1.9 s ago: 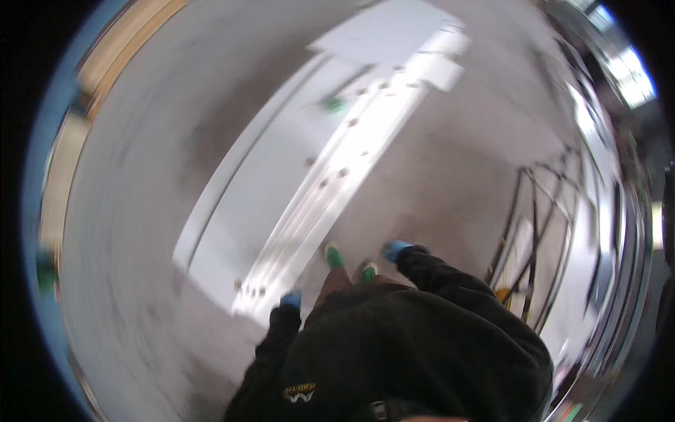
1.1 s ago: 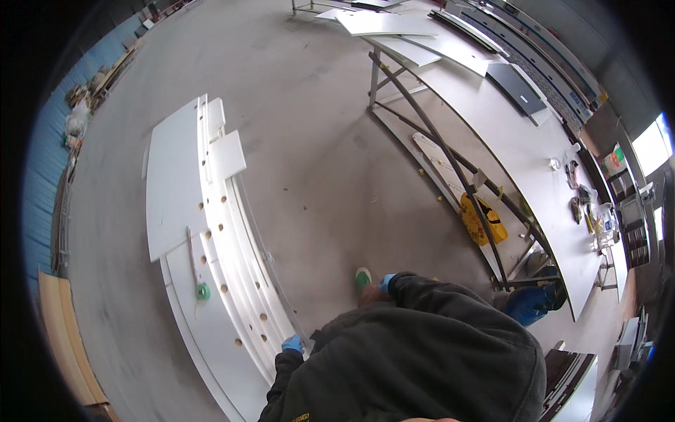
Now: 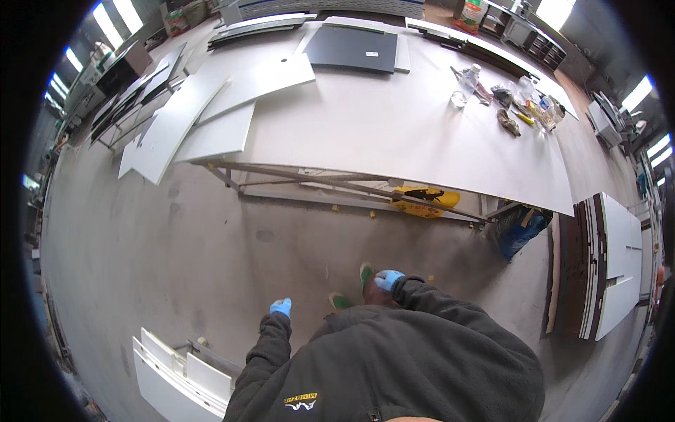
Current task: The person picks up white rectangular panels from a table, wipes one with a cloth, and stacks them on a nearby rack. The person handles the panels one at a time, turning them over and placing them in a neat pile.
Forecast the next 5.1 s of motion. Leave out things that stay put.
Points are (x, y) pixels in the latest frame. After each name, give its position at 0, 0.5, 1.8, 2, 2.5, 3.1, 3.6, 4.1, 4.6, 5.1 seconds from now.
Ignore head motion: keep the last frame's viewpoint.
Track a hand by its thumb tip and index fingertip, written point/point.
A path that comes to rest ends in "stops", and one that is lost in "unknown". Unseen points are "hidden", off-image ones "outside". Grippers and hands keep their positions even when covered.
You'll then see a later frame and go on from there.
left hand: (287, 298)/(287, 304) (309, 227)/(307, 230) (178, 213)/(191, 216) (163, 212)/(174, 224) (146, 182)/(158, 184) stops
right hand: (375, 281)/(377, 278) (386, 215)/(387, 213) (304, 147)/(310, 153) (287, 133)/(291, 136) (236, 128)/(244, 129) (199, 123)/(202, 130) (199, 126)/(203, 132) (217, 79)/(223, 74) (224, 78)/(234, 79) (227, 75)/(234, 78)

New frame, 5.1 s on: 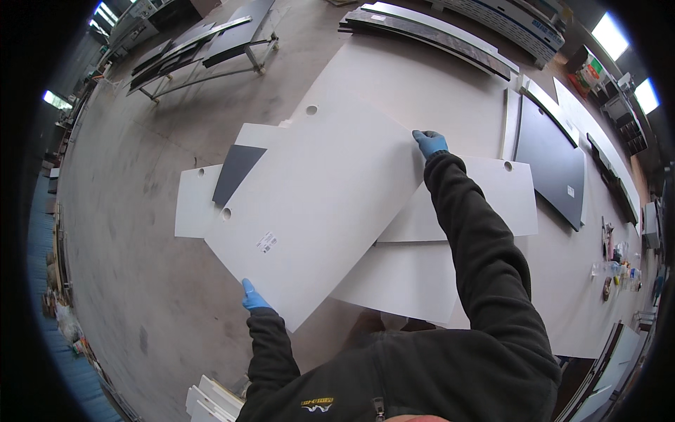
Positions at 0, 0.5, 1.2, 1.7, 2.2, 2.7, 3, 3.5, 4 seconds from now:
white panel with two round holes: (316, 203) (345, 203) (477, 268) (519, 315) (516, 319) (520, 322) (521, 323) (519, 325) (525, 337)
left hand: (247, 277)/(260, 278) (247, 271)/(262, 273) (405, 272)/(404, 278) (490, 301)/(478, 313) (490, 298)/(484, 306) (502, 297)/(492, 307) (506, 295)/(497, 306) (498, 291)/(489, 299) (518, 295)/(507, 301)
right hand: (415, 131)/(418, 136) (476, 165)/(473, 168) (552, 309)/(547, 309) (552, 357)/(545, 359) (540, 367)/(536, 368) (538, 373)/(533, 374) (536, 377)/(532, 378) (539, 381)/(533, 381) (533, 397)/(528, 396)

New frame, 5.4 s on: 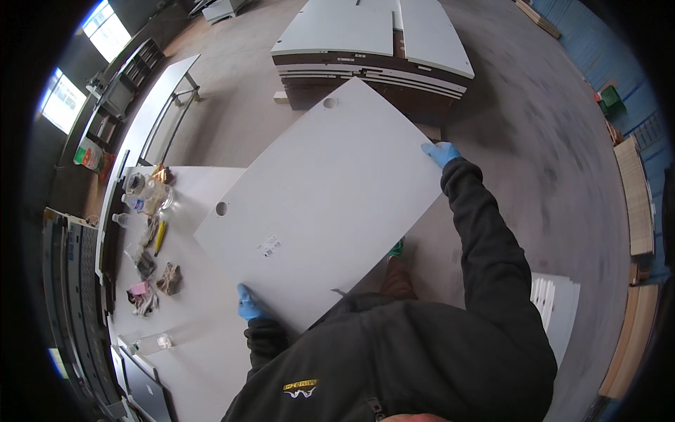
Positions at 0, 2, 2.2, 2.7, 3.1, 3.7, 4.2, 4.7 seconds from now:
white panel with two round holes: (320, 206) (369, 78) (369, 78) (368, 79) (369, 76) (359, 79) (334, 138) (352, 266)
left hand: (240, 286)/(254, 284) (363, 116)/(369, 123) (361, 113)/(368, 120) (359, 118)/(367, 127) (358, 119)/(367, 123) (353, 129)/(370, 136) (359, 235)/(377, 235) (447, 320)/(452, 302)
right hand: (422, 147)/(430, 150) (398, 44)/(386, 51) (398, 46)/(387, 53) (389, 55)/(391, 59) (385, 46)/(388, 54) (381, 43)/(384, 50) (342, 68)/(347, 75) (275, 175)/(283, 174)

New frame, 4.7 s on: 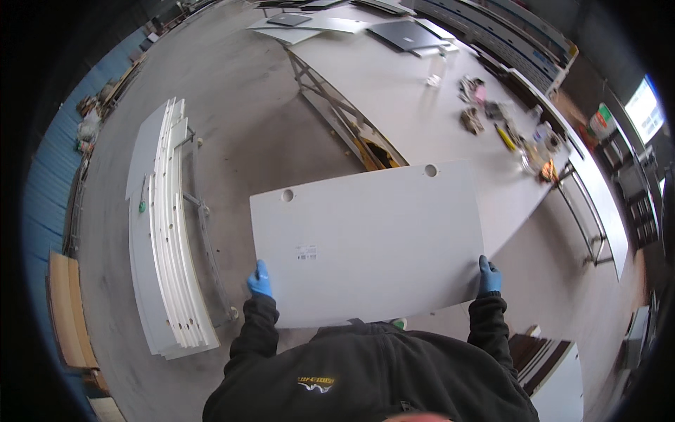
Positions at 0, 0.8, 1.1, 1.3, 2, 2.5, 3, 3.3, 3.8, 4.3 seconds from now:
white panel with two round holes: (369, 247) (292, 130) (273, 115) (256, 115) (318, 53) (381, 36) (413, 46) (418, 50) stops
left hand: (260, 260)/(266, 279) (217, 158)/(222, 172) (206, 157)/(212, 168) (195, 157)/(201, 163) (262, 45)/(259, 52) (346, 13)/(341, 20) (388, 25)/(382, 30) (393, 28)/(387, 32) (393, 25)/(394, 27) (326, 33)/(327, 36)
right hand: (483, 258)/(478, 266) (377, 111)/(379, 120) (344, 83)/(348, 90) (323, 83)/(328, 90) (376, 62)/(378, 71) (418, 58)/(418, 67) (443, 71)/(440, 79) (451, 77)/(449, 86) (460, 83)/(464, 91) (398, 59)/(405, 60)

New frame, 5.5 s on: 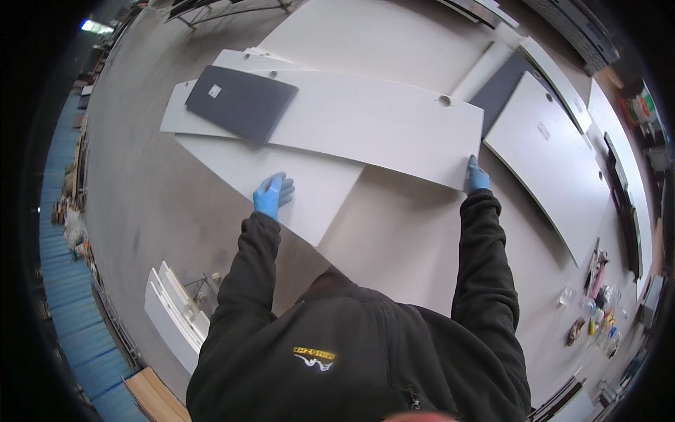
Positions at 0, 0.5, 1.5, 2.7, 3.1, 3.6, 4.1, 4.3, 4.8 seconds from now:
long narrow white panel: (327, 114) (309, 118) (355, 110) (535, 149) (536, 146) (522, 140) (520, 140) (516, 141) (500, 140)
small dark grey panel: (241, 103) (239, 103) (274, 75) (493, 86) (494, 89) (482, 89) (483, 89) (478, 87) (450, 84)
left hand: (277, 178)/(283, 176) (232, 138)/(251, 143) (265, 101)/(280, 105) (476, 100)/(474, 107) (484, 110)/(476, 122) (488, 120)/(475, 133) (404, 57)/(392, 68) (388, 53)/(390, 58) (393, 57)/(395, 59)
right hand: (470, 155)/(465, 169) (481, 173)/(470, 192) (518, 226)/(506, 243) (583, 263)/(574, 272) (586, 259)/(577, 271) (584, 263)/(576, 275) (583, 265)/(576, 277) (584, 265)/(575, 276) (574, 179)/(580, 174)

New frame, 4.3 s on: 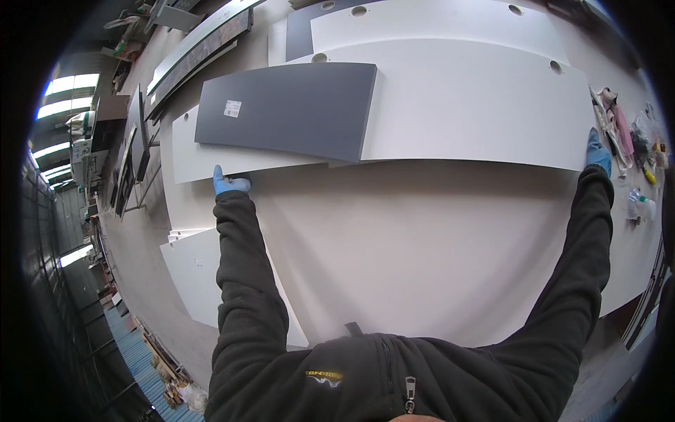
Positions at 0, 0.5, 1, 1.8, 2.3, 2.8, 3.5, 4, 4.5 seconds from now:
long narrow white panel: (374, 105) (378, 104) (362, 104) (289, 103) stops
small dark grey panel: (285, 111) (290, 110) (314, 101) (443, 77) stops
wide white panel with a corner hole: (208, 280) (208, 280) (208, 280) (208, 280) (226, 294) (220, 287) (226, 282) (237, 286) (370, 348)
left hand: (217, 167)/(226, 163) (225, 161)/(229, 157) (227, 159)/(232, 154) (224, 280)/(227, 269) (202, 308)/(200, 306) (190, 300)/(189, 302) (187, 285)/(192, 290) (173, 275)/(177, 271) (204, 294)/(206, 281)
right hand: (593, 129)/(594, 146) (472, 77)/(475, 59) (379, 146)/(376, 110) (454, 200)/(449, 179) (309, 287)/(315, 276) (304, 276)/(314, 276) (307, 276)/(312, 284) (334, 308)/(341, 307) (486, 388)/(478, 383)

